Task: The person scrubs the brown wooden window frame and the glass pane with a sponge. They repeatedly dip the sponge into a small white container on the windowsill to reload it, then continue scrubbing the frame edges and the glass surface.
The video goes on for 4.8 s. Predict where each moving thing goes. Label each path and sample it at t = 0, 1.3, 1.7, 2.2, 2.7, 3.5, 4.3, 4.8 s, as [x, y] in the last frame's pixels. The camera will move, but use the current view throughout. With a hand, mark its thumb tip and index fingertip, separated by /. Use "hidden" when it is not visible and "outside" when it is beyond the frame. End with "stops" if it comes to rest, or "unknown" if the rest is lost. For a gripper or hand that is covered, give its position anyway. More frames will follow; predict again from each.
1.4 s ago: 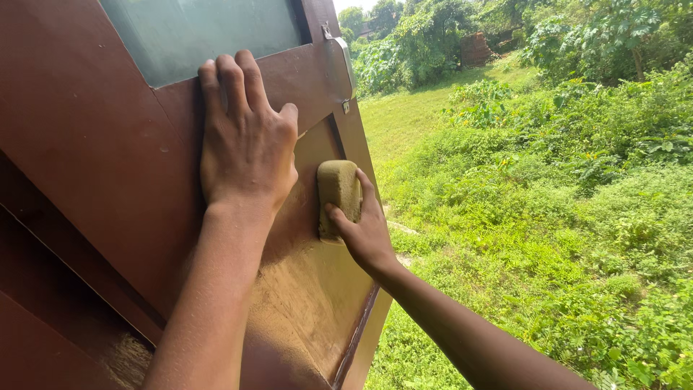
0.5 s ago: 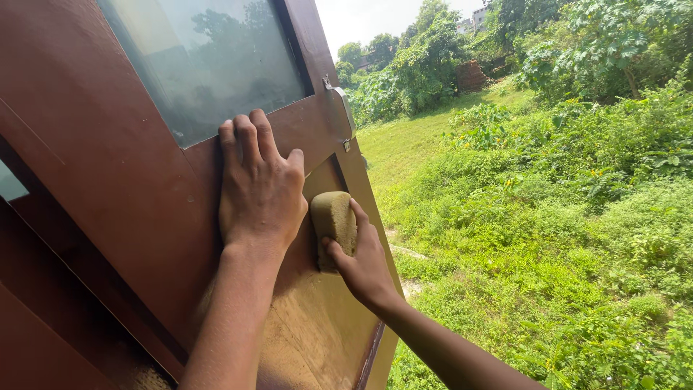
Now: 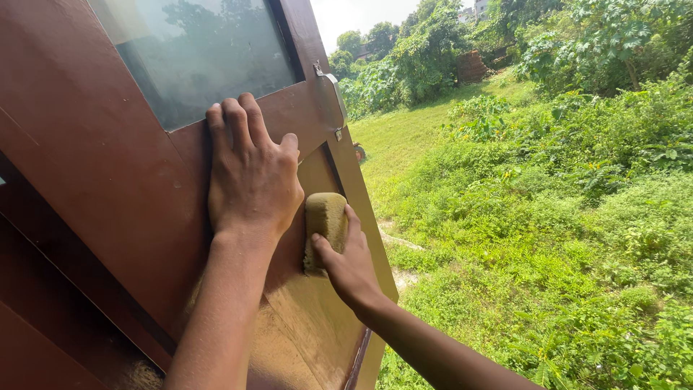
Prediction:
yellow-brown sponge: [325, 231] [308, 232] [351, 268] [316, 215] [341, 243] [320, 209] [309, 270] [310, 243]
left hand: [288, 153]/[275, 148] [282, 160]/[282, 128] [280, 158]/[282, 126] [281, 161]/[278, 138] [279, 164]/[275, 146] [267, 184]/[269, 170] [279, 194]/[278, 170] [221, 170]/[209, 160]
right hand: [316, 239]/[350, 205] [295, 247]/[331, 199] [346, 267]/[376, 247] [307, 225]/[338, 185] [335, 250]/[362, 217] [320, 228]/[335, 180] [313, 301]/[328, 237] [311, 265]/[324, 210]

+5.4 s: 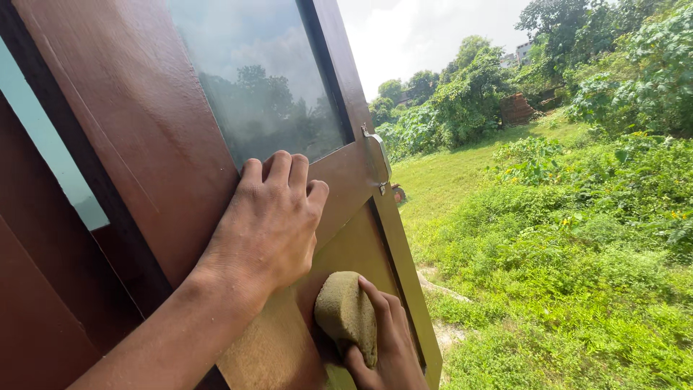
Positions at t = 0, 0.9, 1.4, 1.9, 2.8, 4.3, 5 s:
yellow-brown sponge: [345, 314] [352, 296] [356, 282] [374, 249] [380, 247] [359, 178] [346, 184]
left hand: [306, 223]/[300, 195] [320, 221]/[305, 186] [320, 227]/[310, 189] [321, 227]/[311, 185] [323, 230]/[313, 188] [319, 217]/[300, 178] [320, 214]/[300, 169]
right hand: [354, 347]/[364, 278] [355, 329]/[374, 264] [361, 312]/[376, 250] [375, 270]/[395, 218] [380, 264]/[398, 219] [355, 205]/[381, 151] [342, 215]/[367, 155]

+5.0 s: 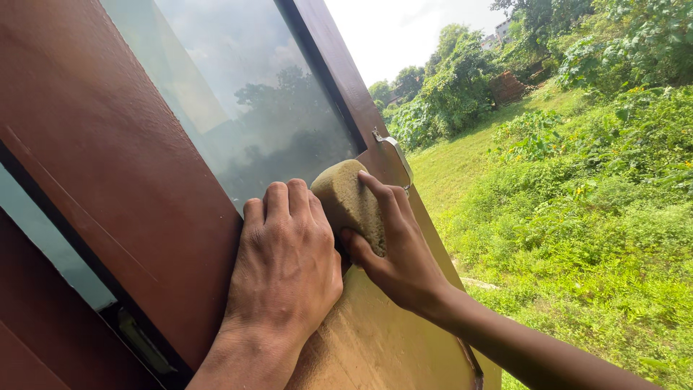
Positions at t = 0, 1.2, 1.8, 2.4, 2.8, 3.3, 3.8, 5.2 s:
yellow-brown sponge: [349, 204] [350, 199] [386, 178] [380, 182] [389, 181] [356, 208] [387, 179] [368, 218]
left hand: [327, 240]/[299, 197] [328, 242]/[296, 197] [342, 241]/[309, 205] [347, 243]/[315, 214] [341, 251]/[309, 219] [337, 245]/[301, 209] [339, 247]/[307, 209] [340, 253]/[308, 217]
right hand: [350, 235]/[365, 171] [352, 228]/[366, 165] [384, 193]/[404, 151] [381, 198]/[398, 153] [386, 191]/[406, 153] [356, 238]/[373, 176] [389, 194]/[404, 149] [369, 246]/[387, 186]

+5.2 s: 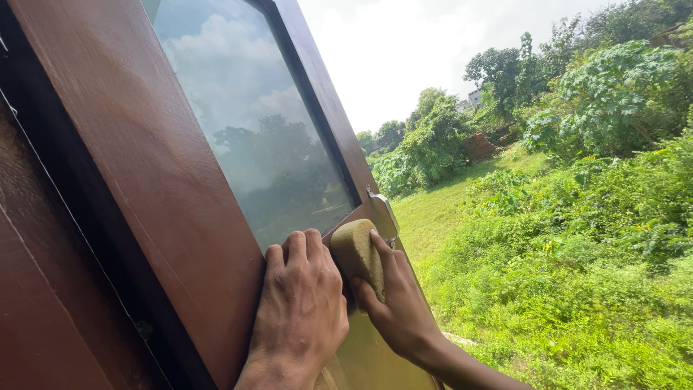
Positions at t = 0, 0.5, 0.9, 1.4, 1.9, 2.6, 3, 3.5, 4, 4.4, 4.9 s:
yellow-brown sponge: [357, 258] [361, 252] [377, 237] [370, 248] [376, 233] [354, 243] [340, 270] [322, 264] [301, 272] [294, 346] [287, 317]
left hand: [333, 287]/[307, 253] [337, 292]/[312, 253] [336, 295]/[311, 264] [333, 293]/[308, 261] [328, 296]/[302, 258] [317, 295]/[296, 257] [315, 293]/[288, 258] [243, 276]/[230, 256] [244, 257]/[238, 234] [244, 249]/[239, 231] [246, 247]/[239, 234]
right hand: [358, 284]/[375, 231] [363, 273]/[377, 222] [374, 249]/[390, 208] [369, 268]/[380, 220] [376, 247]/[388, 207] [355, 265]/[366, 213] [339, 301]/[351, 238] [318, 289]/[337, 223] [296, 303]/[315, 223] [296, 388]/[311, 295] [279, 353]/[304, 265]

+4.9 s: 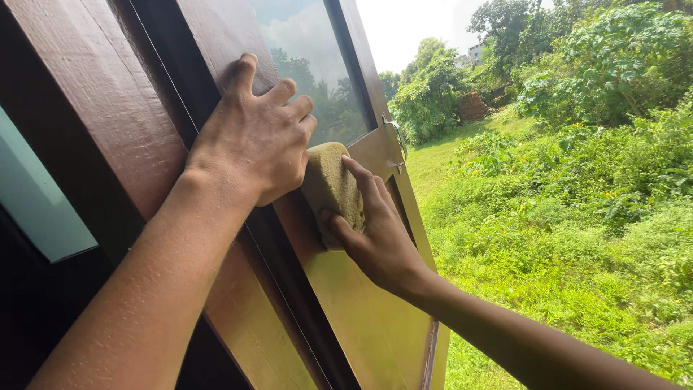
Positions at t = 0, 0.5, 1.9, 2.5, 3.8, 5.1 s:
yellow-brown sponge: [332, 193] [330, 219] [333, 250] [350, 194] [360, 169] [353, 180]
left hand: [300, 138]/[288, 132] [301, 139]/[292, 126] [300, 140]/[288, 132] [306, 148]/[291, 136] [317, 171]/[299, 155] [311, 175]/[279, 171]
right hand: [327, 216]/[345, 156] [330, 242]/[345, 179] [362, 268]/[340, 229] [359, 223]/[360, 170] [360, 186]/[375, 140] [355, 199]/[367, 150]

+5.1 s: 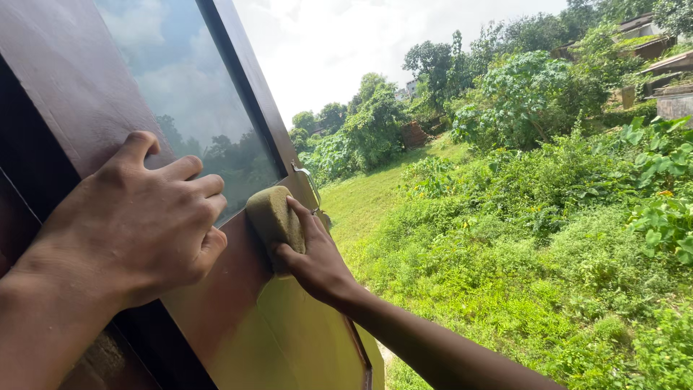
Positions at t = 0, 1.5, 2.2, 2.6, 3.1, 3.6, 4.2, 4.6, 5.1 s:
yellow-brown sponge: [275, 226] [274, 244] [316, 220] [298, 223] [292, 195] [290, 182] [330, 246] [353, 283] [345, 287]
left hand: [213, 232]/[175, 229] [223, 230]/[185, 236] [228, 228]/[194, 234] [231, 228]/[195, 232] [224, 229]/[188, 236] [225, 230]/[191, 237] [224, 228]/[185, 236] [224, 232]/[183, 236] [214, 243]/[167, 244]
right hand: [277, 249]/[290, 193] [276, 273]/[293, 236] [317, 230]/[328, 207] [302, 238]/[308, 211] [298, 208]/[303, 181] [299, 196]/[296, 170] [338, 254]/[338, 234] [359, 293]/[359, 272] [349, 302]/[352, 279]

